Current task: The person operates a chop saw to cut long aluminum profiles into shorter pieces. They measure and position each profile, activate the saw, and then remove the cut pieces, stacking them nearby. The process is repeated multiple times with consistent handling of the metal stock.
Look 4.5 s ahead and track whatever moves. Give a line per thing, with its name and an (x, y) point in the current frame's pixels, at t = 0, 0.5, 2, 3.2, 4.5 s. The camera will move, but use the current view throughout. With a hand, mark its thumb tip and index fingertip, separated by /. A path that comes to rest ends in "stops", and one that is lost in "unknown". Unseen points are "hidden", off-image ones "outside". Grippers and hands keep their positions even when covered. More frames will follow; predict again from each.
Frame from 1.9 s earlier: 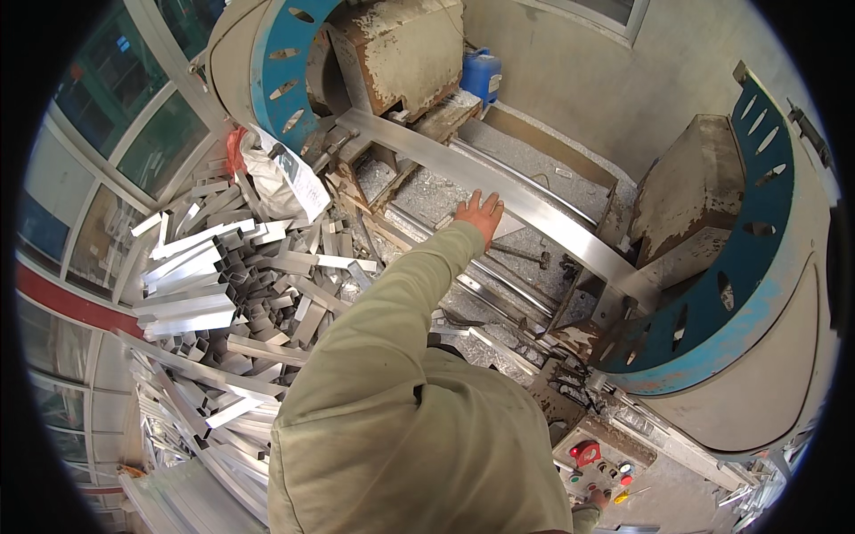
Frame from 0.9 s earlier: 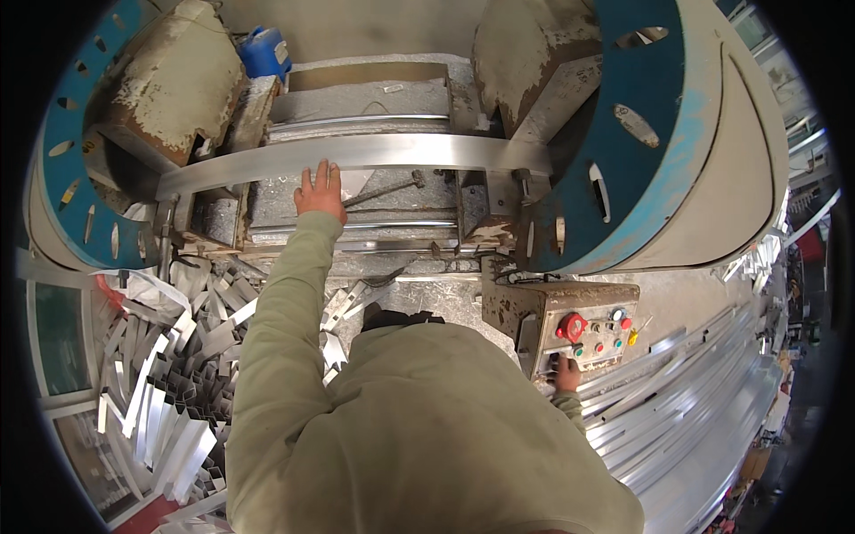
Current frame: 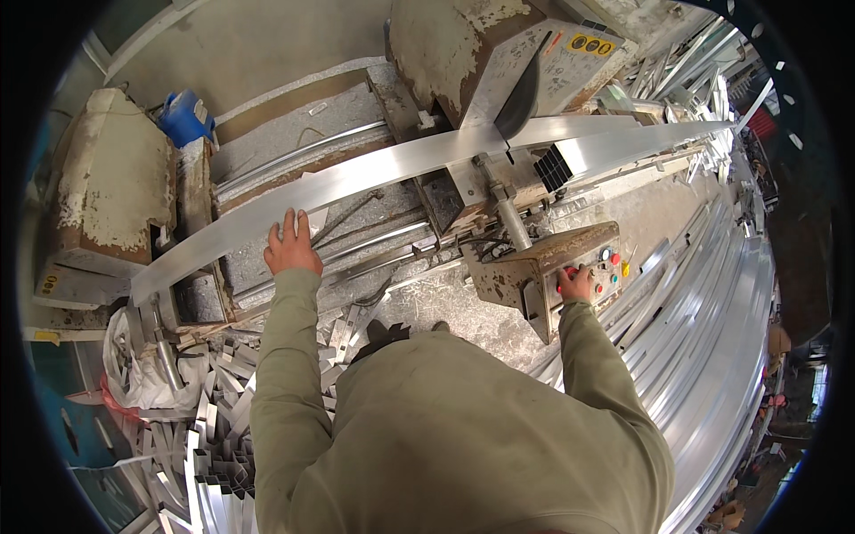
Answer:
red tape measure: (569, 276) (485, 280) (344, 208) (530, 143) (536, 144)
left hand: (304, 251)/(302, 213) (378, 264)/(377, 246) (181, 263)/(181, 260) (240, 260)/(229, 221) (220, 264)/(214, 226)
right hand: (560, 270)/(581, 265) (508, 261)/(482, 259) (319, 208)/(328, 209) (502, 136)/(509, 135) (511, 136)/(515, 137)

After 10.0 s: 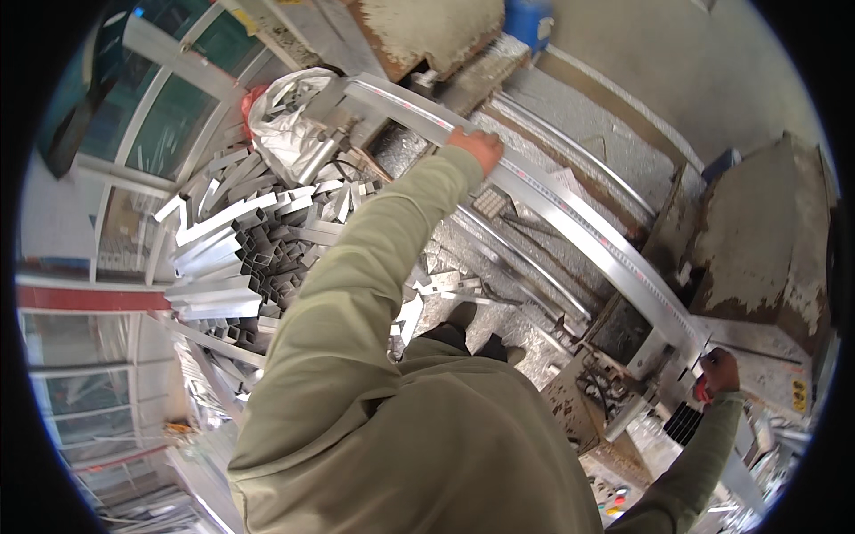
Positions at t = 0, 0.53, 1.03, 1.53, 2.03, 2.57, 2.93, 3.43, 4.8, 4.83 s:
red tape measure: (701, 388) (566, 344) (520, 441) hidden hidden hidden hidden hidden hidden hidden
medium-length flat aluminum profile: (550, 203) (550, 203) (561, 209) (496, 216) (453, 174) (452, 218) (436, 217) (437, 204) (457, 172) (458, 171)
left hand: (479, 171)/(497, 147) (443, 178)/(451, 142) (484, 180)/(518, 141) (357, 252)/(367, 210) (443, 211)/(427, 194) (436, 229)/(438, 236) (437, 228)/(424, 208) (396, 257)/(403, 260) (406, 239)/(398, 225) (409, 243)/(401, 228)
right hand: (703, 361)/(708, 362) (555, 307)/(558, 309) (532, 408)/(523, 410) (522, 426)/(513, 432) (532, 439)/(522, 445) (487, 448)/(482, 451) (504, 438)/(495, 446) (496, 444)/(489, 447) stops

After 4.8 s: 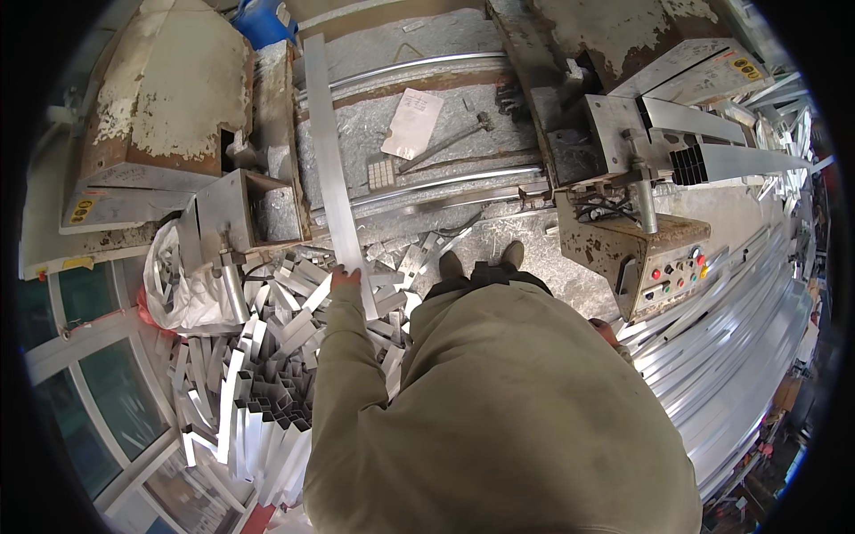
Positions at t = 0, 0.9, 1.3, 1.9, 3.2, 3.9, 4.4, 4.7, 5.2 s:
medium-length flat aluminum profile: (333, 180) (327, 163) (331, 172) stops
short flat aluminum profile: (695, 123) (695, 123) (695, 123) (701, 122) (767, 279) (707, 384) (745, 365) (754, 326) (755, 303)
left hand: (359, 268)/(342, 264) (387, 287)/(376, 276) (408, 294)/(395, 286) (411, 299)/(400, 290) (421, 275)/(410, 265) (550, 308)/(544, 290) (667, 333)/(672, 318) (727, 282)/(729, 270) (764, 174)/(767, 162)
right hand: (582, 320)/(581, 330) (671, 271)/(666, 270) (672, 260)/(678, 264) (650, 113)/(647, 120) (752, 306)/(747, 288) (691, 406)/(688, 398) (715, 405)/(713, 392) (731, 362)/(725, 358) (745, 332)/(738, 331)

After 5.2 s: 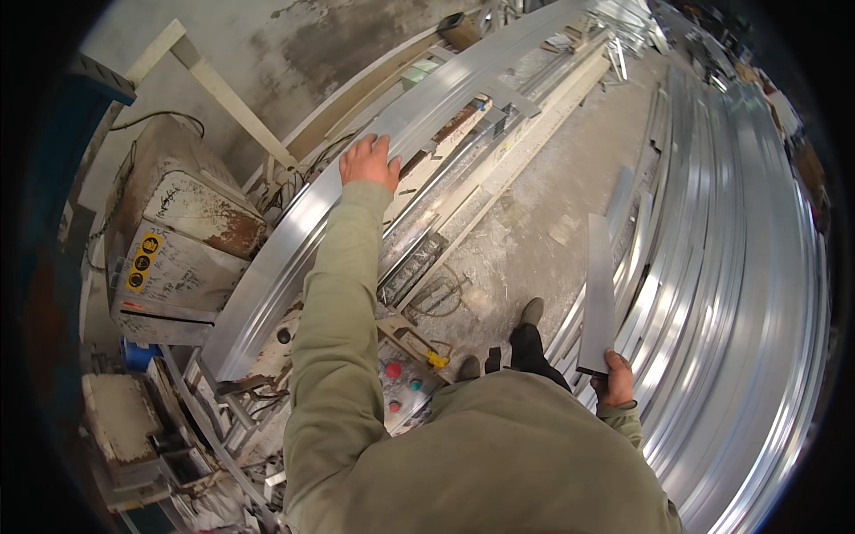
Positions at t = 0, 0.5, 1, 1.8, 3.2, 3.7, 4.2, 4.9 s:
short flat aluminum profile: (600, 294) (601, 165) (524, 84) (506, 87) hidden hidden hidden hidden
bundle of long aluminum profiles: (407, 123) (442, 101) (465, 73) (491, 57) (365, 140) (365, 140) (382, 119) (386, 117)
left hand: (396, 159)/(384, 137) (404, 166)/(400, 136) (400, 149)/(387, 140) (395, 157)/(378, 146) (362, 352)/(333, 333) (411, 493)/(384, 501) (417, 532)/outside outside
right hand: (611, 349)/(601, 353) (625, 205)/(619, 215) (566, 125)/(563, 133) (535, 141)/(538, 146) (521, 239)/(517, 241) (345, 237)/(346, 239) (269, 274)/(299, 265) (266, 243)/(271, 244)

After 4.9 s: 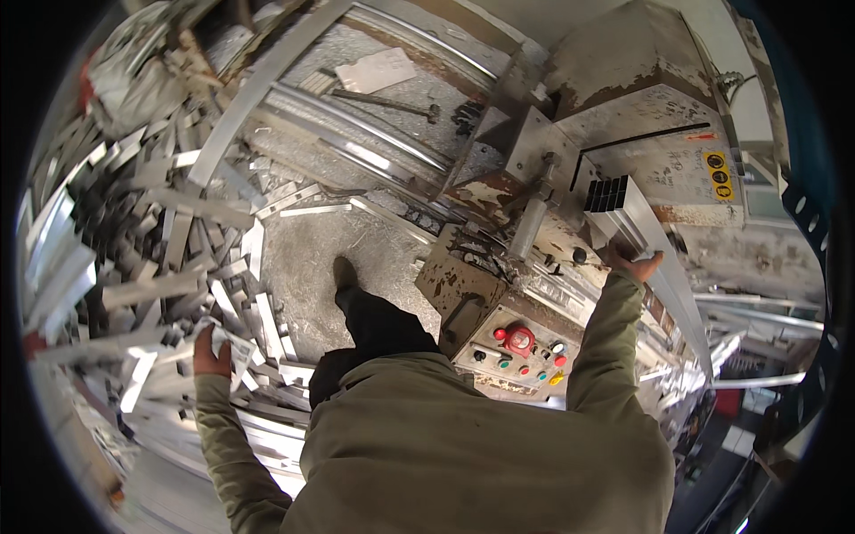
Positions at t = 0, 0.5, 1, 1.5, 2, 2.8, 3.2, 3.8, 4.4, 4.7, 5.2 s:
bundle of long aluminum profiles: (668, 274) (666, 271) (655, 220) (544, 153) (529, 159) (494, 173) (477, 132) (472, 82) (423, 67) stops
left hand: (223, 343)/(210, 325) (227, 325)/(219, 311) (214, 238)/(213, 228) (210, 224)/(211, 215) (310, 44)/(331, 15) (385, 37)/outside (394, 43)/(433, 6) outside outside stops
right hand: (659, 250)/(642, 234) (651, 220)/(628, 210) (625, 120)/(599, 106) (393, 7)/(383, 33) (522, 114)/(490, 138) (537, 146)/(511, 119) (555, 127)/(513, 110) (503, 37)/(489, 38) (413, 13)/(396, 14) (433, 27)/(404, 34) (473, 53)/(455, 49)

